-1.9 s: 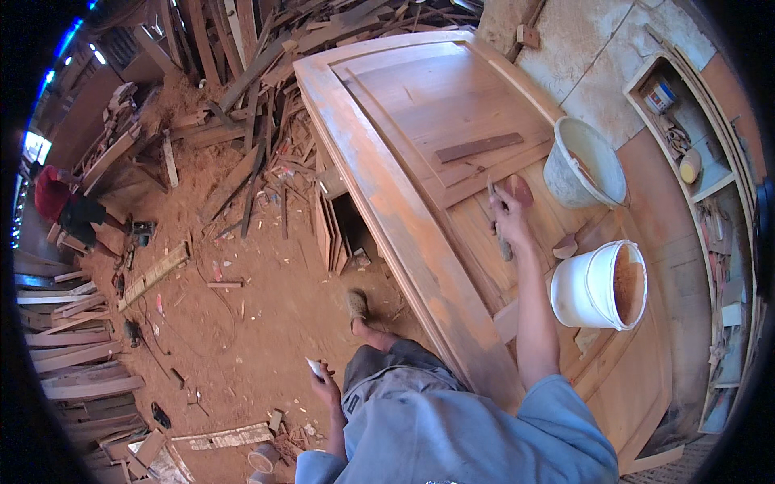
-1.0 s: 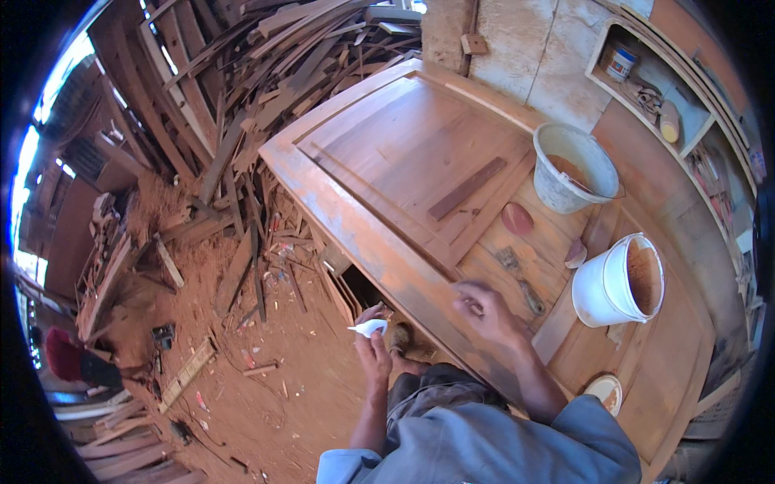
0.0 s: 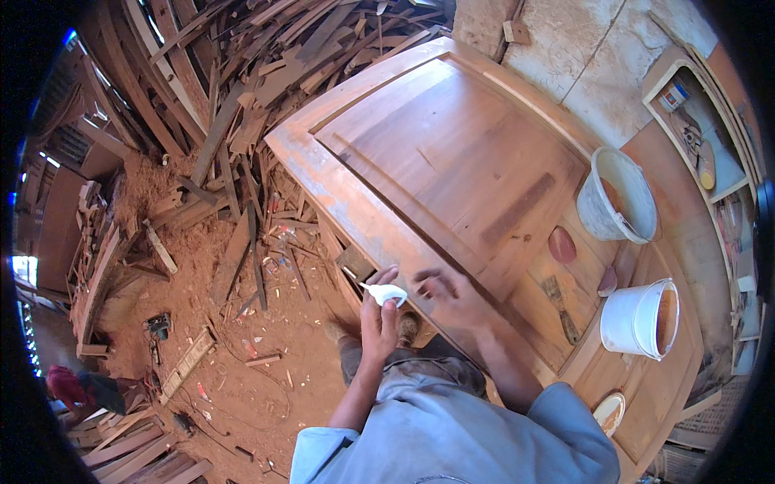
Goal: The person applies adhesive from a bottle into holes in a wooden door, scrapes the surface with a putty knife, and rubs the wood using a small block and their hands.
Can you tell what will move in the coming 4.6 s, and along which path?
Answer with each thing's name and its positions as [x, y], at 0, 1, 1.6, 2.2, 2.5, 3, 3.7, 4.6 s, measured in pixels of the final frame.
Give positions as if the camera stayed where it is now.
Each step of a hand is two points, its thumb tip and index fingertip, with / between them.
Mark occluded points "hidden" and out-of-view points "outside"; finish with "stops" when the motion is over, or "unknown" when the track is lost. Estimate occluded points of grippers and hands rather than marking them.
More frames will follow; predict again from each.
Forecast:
small white glue bottle: [386, 294] [425, 219] [474, 151] [458, 148] stops
left hand: [389, 299]/[392, 275] [431, 217]/[432, 200] [340, 144]/[324, 137] [339, 153]/[325, 141] stops
right hand: [426, 285]/[418, 279] [430, 231]/[429, 214] [479, 145]/[471, 155] [457, 142]/[457, 150] stops

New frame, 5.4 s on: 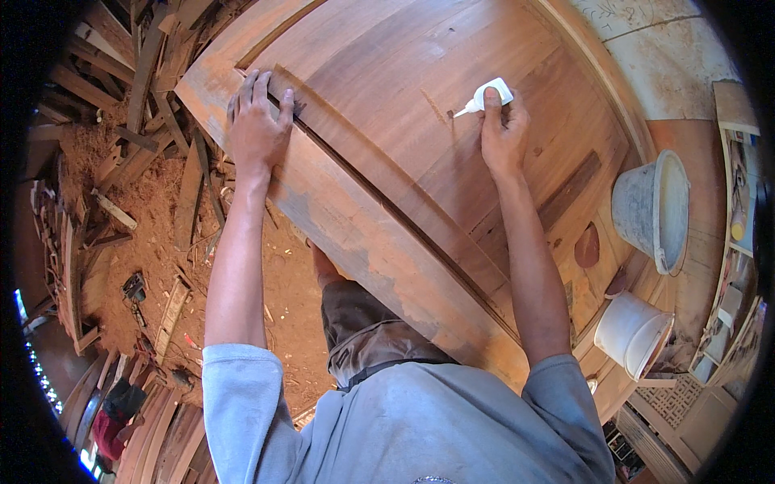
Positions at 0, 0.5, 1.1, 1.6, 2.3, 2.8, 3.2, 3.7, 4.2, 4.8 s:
small white glue bottle: [489, 96] [490, 97] [490, 95] [491, 95] [495, 93] [603, 111] [605, 129] [598, 135] [605, 141] [604, 139]
right hand: [488, 88]/[484, 96] [489, 88]/[488, 95] [490, 88]/[487, 96] [492, 87]/[488, 97] [500, 87]/[490, 95] [611, 110]/[597, 110] [606, 124]/[597, 128] [602, 132]/[594, 135] stops

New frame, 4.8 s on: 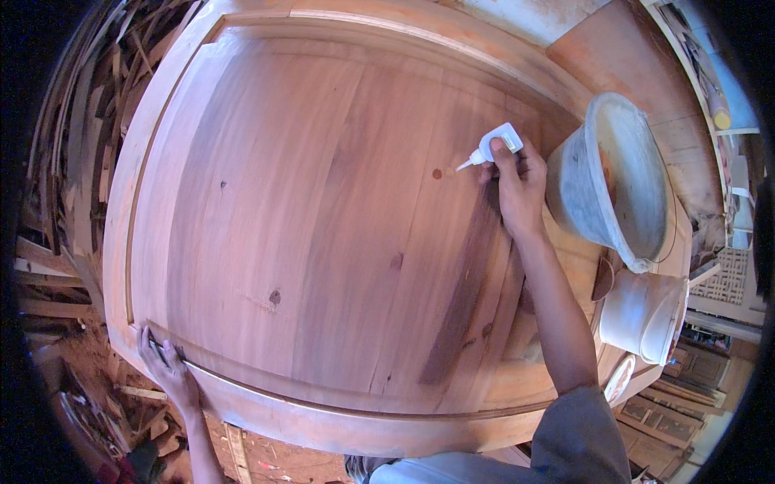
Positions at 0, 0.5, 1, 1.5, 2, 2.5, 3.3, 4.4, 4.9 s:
small white glue bottle: [495, 144] [490, 144] [490, 143] [489, 142] [488, 143] [489, 141] [530, 256] [590, 403] [591, 392]
right hand: [494, 139]/[488, 151] [487, 137]/[484, 147] [486, 138]/[483, 144] [486, 138]/[482, 148] [484, 136]/[483, 148] [483, 135]/[481, 144] [536, 262]/[525, 238] [588, 397]/[589, 394] [586, 386]/[592, 387]

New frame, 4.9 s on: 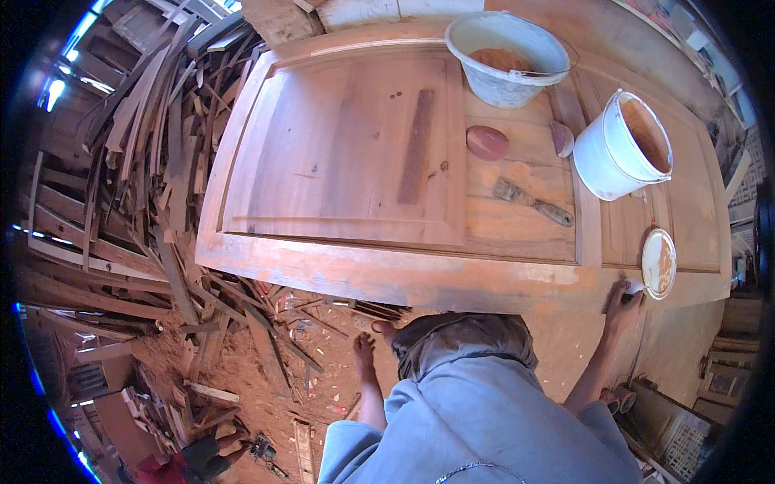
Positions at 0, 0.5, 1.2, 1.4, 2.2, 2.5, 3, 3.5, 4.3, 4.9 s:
putty knife with dark handle: [533, 201] [533, 201] [529, 198] [530, 191] hidden hidden [546, 211] [531, 204] stops
left hand: [361, 333]/[365, 331] [367, 349]/[368, 348] [396, 372]/[398, 375] [401, 367]/[403, 368] [412, 360]/[412, 361] [413, 359]/[413, 361] [389, 338]/[385, 337] [381, 370]/[381, 368] outside outside
right hand: [626, 282]/[636, 286] [599, 295]/[611, 298] [544, 222]/[545, 201] [540, 209]/[543, 193] [517, 192]/[520, 174] [533, 196]/[538, 181] [558, 229]/[563, 226] [536, 232]/[548, 221] [545, 219]/[549, 199] [541, 217]/[550, 202]

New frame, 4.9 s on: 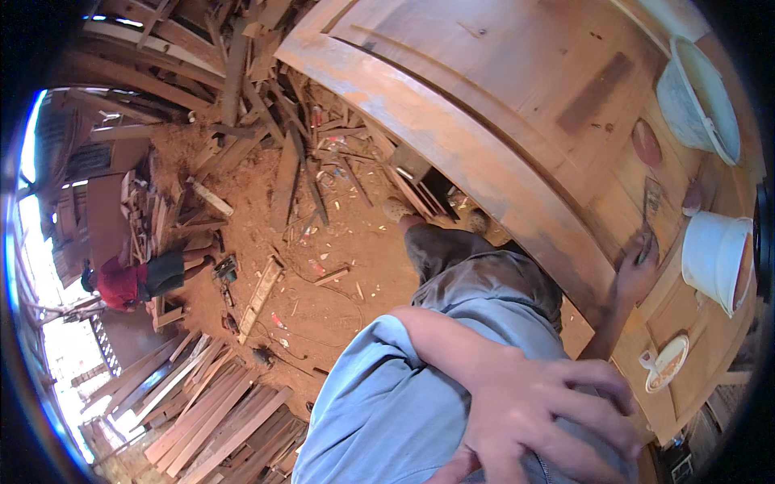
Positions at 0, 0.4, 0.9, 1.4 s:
left hand: outside [573, 410]/[595, 364] [407, 208]/[385, 177] [458, 139]/[398, 104]

